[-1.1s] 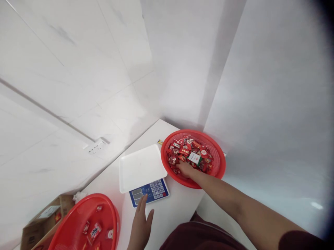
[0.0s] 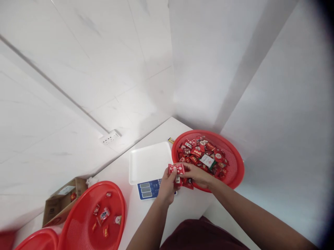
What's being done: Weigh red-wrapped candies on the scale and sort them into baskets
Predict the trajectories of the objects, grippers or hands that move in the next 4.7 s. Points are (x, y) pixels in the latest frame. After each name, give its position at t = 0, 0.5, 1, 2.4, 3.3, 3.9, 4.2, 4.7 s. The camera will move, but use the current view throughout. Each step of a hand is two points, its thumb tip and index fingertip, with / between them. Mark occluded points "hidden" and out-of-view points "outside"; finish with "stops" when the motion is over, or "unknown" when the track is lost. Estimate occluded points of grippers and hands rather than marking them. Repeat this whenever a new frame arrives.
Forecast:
red polka-dot candy: (176, 168) (176, 167) (150, 160) stops
red candy with white label: (178, 181) (177, 179) (178, 172) (150, 170) stops
small red-orange candy: hidden hidden hidden hidden (163, 226) (156, 223) (162, 201) (149, 169)
red and black candy: hidden hidden hidden (185, 228) (168, 234) (150, 234) (143, 226) (146, 219)
small red-orange candy: hidden hidden hidden hidden (155, 241) (150, 248) (144, 239) (147, 232)
left hand: (176, 168)/(177, 167) (171, 169)/(174, 170) (167, 169)/(169, 170) (165, 205)/(168, 212) (153, 230)/(153, 230) (149, 235)/(153, 228) (143, 229)/(145, 224) (147, 220)/(150, 218)
right hand: (179, 176)/(174, 166) (178, 175)/(176, 167) (180, 172)/(179, 164) (166, 215)/(163, 206) (164, 216)/(166, 213) (160, 218)/(160, 215) (164, 196)/(167, 196) (147, 219)/(151, 223)

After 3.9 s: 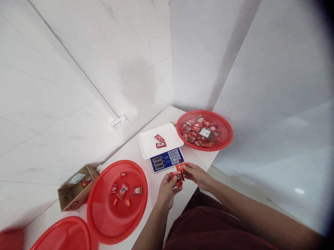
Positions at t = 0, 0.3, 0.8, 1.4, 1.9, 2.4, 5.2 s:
small red-orange candy: (181, 167) (179, 158) (164, 140) stops
red and black candy: (177, 176) (170, 174) (171, 173) (177, 175) (172, 167) (146, 142) (146, 142)
small red-orange candy: (179, 185) (172, 182) (174, 181) (178, 184) (170, 177) (173, 172) (149, 144)
left hand: (177, 175)/(177, 175) (171, 174)/(170, 174) (172, 169)/(172, 171) (175, 170)/(176, 172) (167, 162)/(169, 168) (176, 168)/(171, 164) unknown
right hand: (182, 166)/(181, 166) (179, 157)/(181, 156) (171, 169)/(174, 174) (177, 170)/(181, 176) (179, 169)/(182, 173) (180, 170)/(181, 172) (190, 149)/(188, 149)

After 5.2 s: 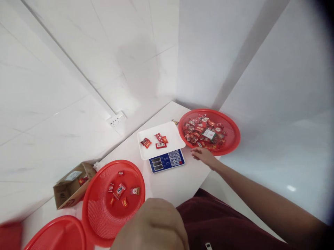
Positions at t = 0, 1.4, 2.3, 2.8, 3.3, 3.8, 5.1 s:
maroon candy with cartoon print: hidden hidden hidden (201, 133) (174, 155) (163, 161) (178, 183)
right hand: (192, 153)/(190, 153) (188, 140)/(189, 135) (191, 141)/(189, 140) (198, 130)/(198, 129) (180, 155)/(174, 159) (180, 152)/(177, 158) (178, 177)/(180, 183)

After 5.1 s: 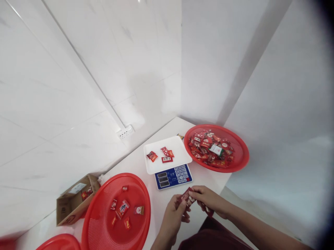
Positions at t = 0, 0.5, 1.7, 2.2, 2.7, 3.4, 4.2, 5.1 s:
maroon candy with cartoon print: (187, 198) (187, 212) (188, 211) (189, 206) (161, 165) (160, 157) stops
maroon candy with cartoon print: hidden hidden hidden hidden hidden (188, 199) (191, 205) hidden
left hand: (186, 198)/(188, 199) (184, 203)/(185, 211) (183, 200)/(184, 211) (183, 196)/(183, 202) (159, 168)/(159, 169) (192, 203)/(192, 200) (189, 203)/(191, 212) unknown
right hand: (187, 192)/(189, 199) (187, 207)/(190, 213) (187, 202)/(189, 208) (186, 198)/(191, 204) (191, 191)/(194, 199) (186, 198)/(184, 197) (189, 203)/(192, 211) (208, 155)/(206, 157)

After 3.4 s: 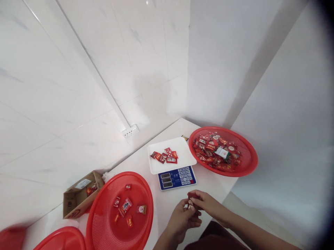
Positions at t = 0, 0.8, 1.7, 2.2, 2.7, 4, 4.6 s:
maroon candy with cartoon print: (192, 201) (194, 207) hidden hidden (185, 181) (187, 185) (160, 167)
small red-orange candy: hidden hidden hidden hidden hidden (196, 187) (167, 166)
left hand: (196, 205)/(195, 202) (193, 205)/(194, 214) unknown
right hand: (190, 199)/(188, 198) (192, 205)/(195, 213) (213, 158)/(210, 159) (211, 156)/(205, 156) (211, 158)/(207, 155) (195, 182)/(200, 186) (194, 179)/(195, 184)

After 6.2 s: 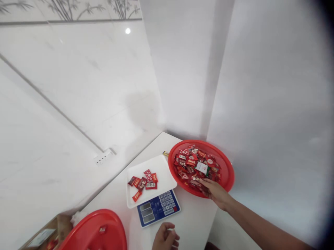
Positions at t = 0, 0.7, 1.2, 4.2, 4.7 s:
right hand: (197, 180)/(199, 180) (191, 177)/(193, 175) (191, 175)/(193, 174) (190, 180)/(190, 182) (190, 181)/(190, 182)

